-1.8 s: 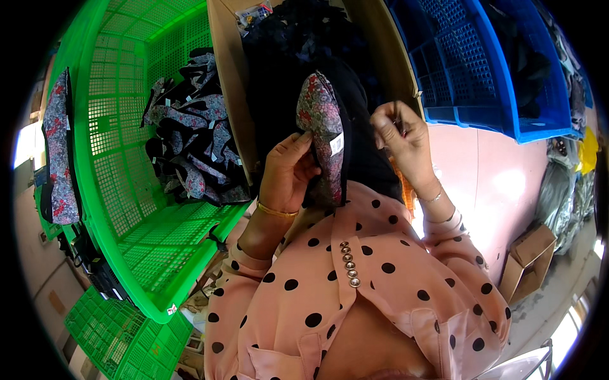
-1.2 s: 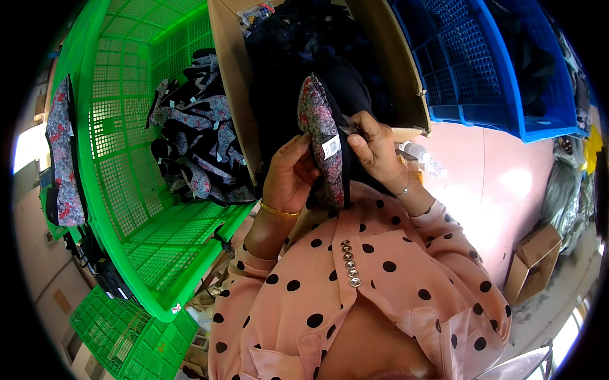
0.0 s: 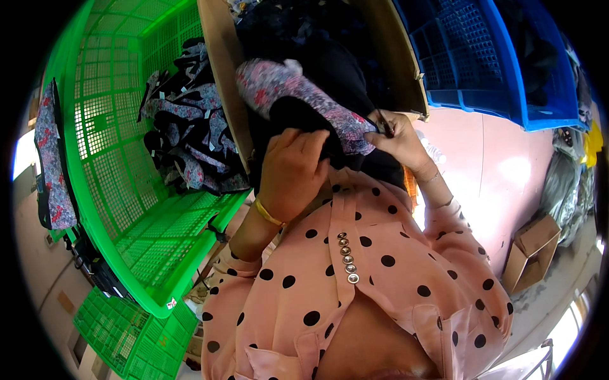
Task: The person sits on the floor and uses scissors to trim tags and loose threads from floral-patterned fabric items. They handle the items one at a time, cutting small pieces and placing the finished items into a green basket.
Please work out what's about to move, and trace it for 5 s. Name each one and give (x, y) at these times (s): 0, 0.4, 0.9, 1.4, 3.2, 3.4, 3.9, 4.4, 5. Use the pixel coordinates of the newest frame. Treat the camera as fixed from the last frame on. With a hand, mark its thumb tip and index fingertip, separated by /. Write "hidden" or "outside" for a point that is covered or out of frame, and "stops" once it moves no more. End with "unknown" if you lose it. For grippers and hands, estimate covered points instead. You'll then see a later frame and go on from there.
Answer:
small metal thread snips: (385, 124) (378, 95) (389, 122) (406, 133) (373, 135) (372, 129) (377, 135) (374, 127) (374, 106)
floral and black fabric shoe upper: (304, 109) (318, 149) (316, 149) (335, 165) (312, 154) (315, 148) (316, 150) (316, 152) (323, 150)
left hand: (325, 162)/(328, 140) (344, 168)/(348, 154) (344, 164)/(354, 151) (373, 149)/(370, 139) (355, 150)/(353, 149) (349, 133)/(345, 132) (345, 131)/(339, 132) (346, 131)/(343, 132) (300, 106)/(293, 93)
right hand: (365, 137)/(368, 134) (364, 105)/(361, 106) (370, 138)/(377, 136) (390, 132)/(394, 127) (362, 139)/(372, 124) (363, 135)/(371, 125) (376, 141)/(390, 143) (365, 142)/(388, 141) (373, 108)/(384, 126)

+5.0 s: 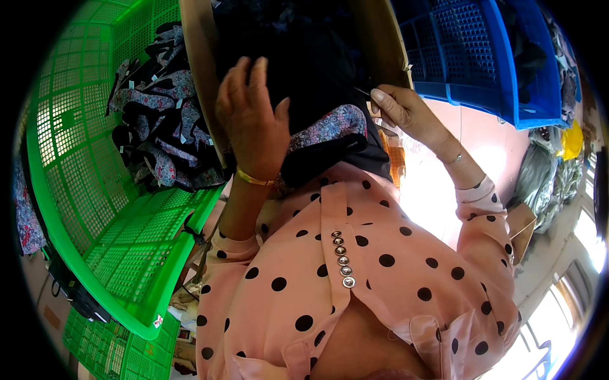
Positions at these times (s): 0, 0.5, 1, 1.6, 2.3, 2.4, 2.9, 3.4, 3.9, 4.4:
small metal thread snips: (369, 96) (374, 124) (365, 133) (366, 101) (372, 122) (370, 123) (389, 109) (361, 150) (343, 155) (342, 108)
floral and black fabric shoe upper: (316, 142) (310, 145) (309, 147) (307, 144) (337, 165) (337, 165) (361, 182) (333, 185) (324, 179) (315, 119)
left hand: (290, 93)/(285, 78) (344, 150)/(342, 137) (339, 142)/(343, 136) (346, 153)/(346, 140) (346, 141)/(356, 127) (347, 142)/(357, 128) (353, 169)/(361, 156) (326, 204)/(333, 161) (332, 209)/(339, 172) (294, 90)/(296, 84)
right hand: (371, 98)/(378, 117) (368, 135)/(381, 131) (365, 143)/(383, 137) (372, 104)/(364, 123) (365, 138)/(387, 123) (364, 136)/(387, 123) (375, 132)/(370, 125) (340, 185)/(340, 170) (345, 204)/(323, 173) (341, 117)/(344, 103)

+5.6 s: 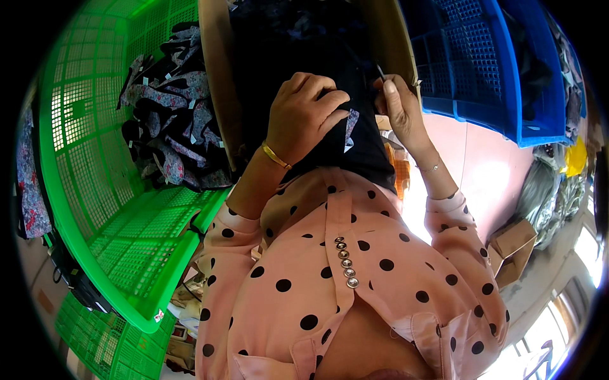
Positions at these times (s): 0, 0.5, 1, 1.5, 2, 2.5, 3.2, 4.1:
small metal thread snips: (383, 77) (371, 107) (363, 104) (381, 72) (366, 142) (385, 138) (394, 158) (371, 190)
floral and black fabric shoe upper: (338, 123) (342, 125) (341, 125) (338, 112) (305, 123) (304, 117) (348, 155) (356, 183)
left hand: (342, 110)/(343, 99) (341, 99)/(343, 97) (335, 94)/(337, 93) (320, 119)/(312, 89) (270, 89)/(282, 81) (350, 148)/(329, 127) (353, 203)/(340, 180) (354, 206)/(347, 187)
right hand: (381, 84)/(376, 90) (365, 118)/(387, 114) (359, 111)/(381, 110) (358, 85)/(358, 81) (350, 171)/(364, 120) (366, 145)/(370, 134) (374, 163)/(377, 140) (359, 200)/(356, 200)

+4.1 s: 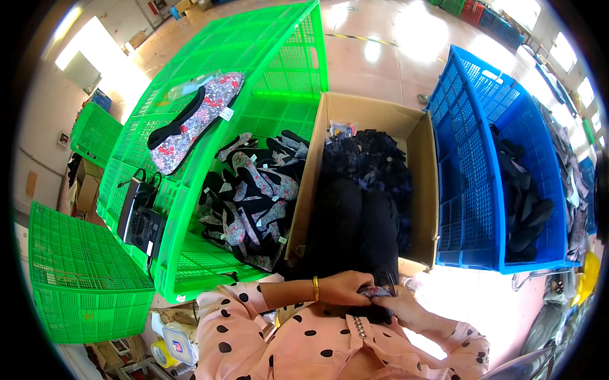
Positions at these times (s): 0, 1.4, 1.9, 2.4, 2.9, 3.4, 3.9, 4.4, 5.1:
small metal thread snips: (383, 293) (381, 234) (379, 222) (388, 210) (463, 212) (412, 211) (422, 225) (406, 268) (395, 266)
floral and black fabric shoe upper: (371, 297) (362, 244) (358, 237) (367, 232) (370, 239) (370, 239) hidden hidden hidden
floral and black fabric shoe upper: hidden hidden hidden hidden hidden (279, 237) (324, 221) (364, 269) (362, 274)
left hand: (368, 302)/(367, 289) (354, 248)/(362, 223) (354, 236)/(360, 213) (361, 207)/(362, 201) (271, 228)/(267, 227) (291, 249)/(279, 243) (319, 242)/(318, 236) (356, 270)/(360, 260) (372, 257)/(369, 256)
right hand: (373, 296)/(370, 298) (370, 245)/(382, 238) (371, 232)/(375, 224) (381, 218)/(391, 215) (453, 205)/(449, 216) (403, 207)/(407, 214) (433, 225)/(417, 225) (388, 274)/(388, 266) (392, 271)/(403, 268)

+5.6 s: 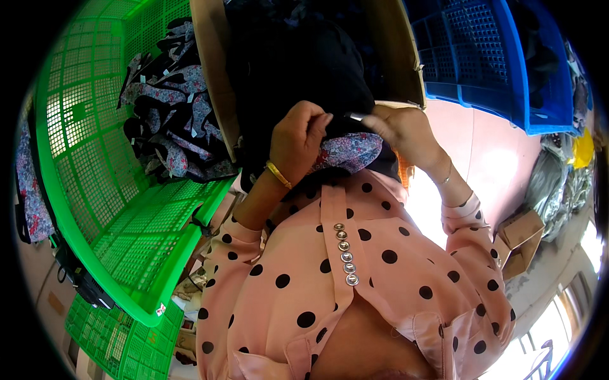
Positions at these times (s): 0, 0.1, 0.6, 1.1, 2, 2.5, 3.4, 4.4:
small metal thread snips: (362, 117) (383, 113) (393, 119) (357, 98) (330, 92) (405, 73) (416, 94) (419, 114)
floral and black fabric shoe upper: (328, 157) (328, 158) (336, 139) (314, 111) (307, 120) (294, 113) (335, 124) (339, 129)
left hand: (327, 115)/(321, 119) (318, 108)/(316, 112) (351, 147)/(346, 97) (295, 78)/(297, 56) (264, 81)/(287, 67) (240, 130)/(250, 116) (318, 122)/(342, 105) (386, 105)/(377, 99)
right hand: (363, 129)/(381, 124) (373, 128)/(382, 123) (372, 128)/(371, 122) (340, 104)/(351, 85) (323, 98)/(326, 100) (413, 72)/(387, 93) (386, 114)/(390, 117) (405, 117)/(397, 120)

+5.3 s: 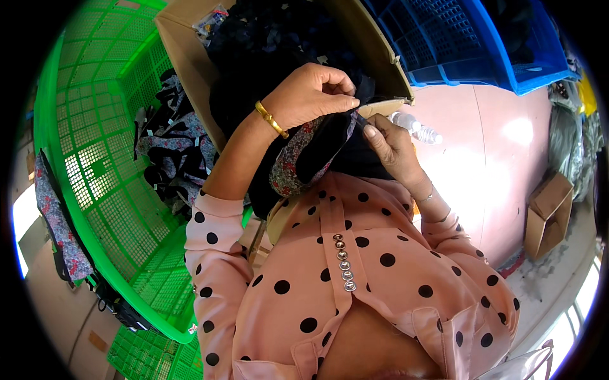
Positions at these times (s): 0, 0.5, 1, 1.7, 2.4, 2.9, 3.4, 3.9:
small metal thread snips: (363, 121) (352, 114) (366, 93) (362, 87) (363, 87) (348, 108) (360, 96) (380, 69)
floral and black fabric shoe upper: (314, 144) (314, 145) (326, 129) (328, 134) (320, 139) (323, 141) (318, 141) (318, 145)
left hand: (357, 103)/(350, 104) (356, 98)/(350, 98) (341, 145)/(332, 128) (322, 99)/(311, 81) (307, 84)/(304, 84) (328, 113)/(322, 97) (322, 115)/(321, 101) (315, 124)/(318, 105)
right hand: (362, 130)/(366, 130) (353, 120)/(360, 126) (374, 95)/(366, 108) (372, 89)/(352, 103) (373, 90)/(351, 99) (344, 109)/(346, 93) (350, 103)/(352, 90) (364, 77)/(361, 84)

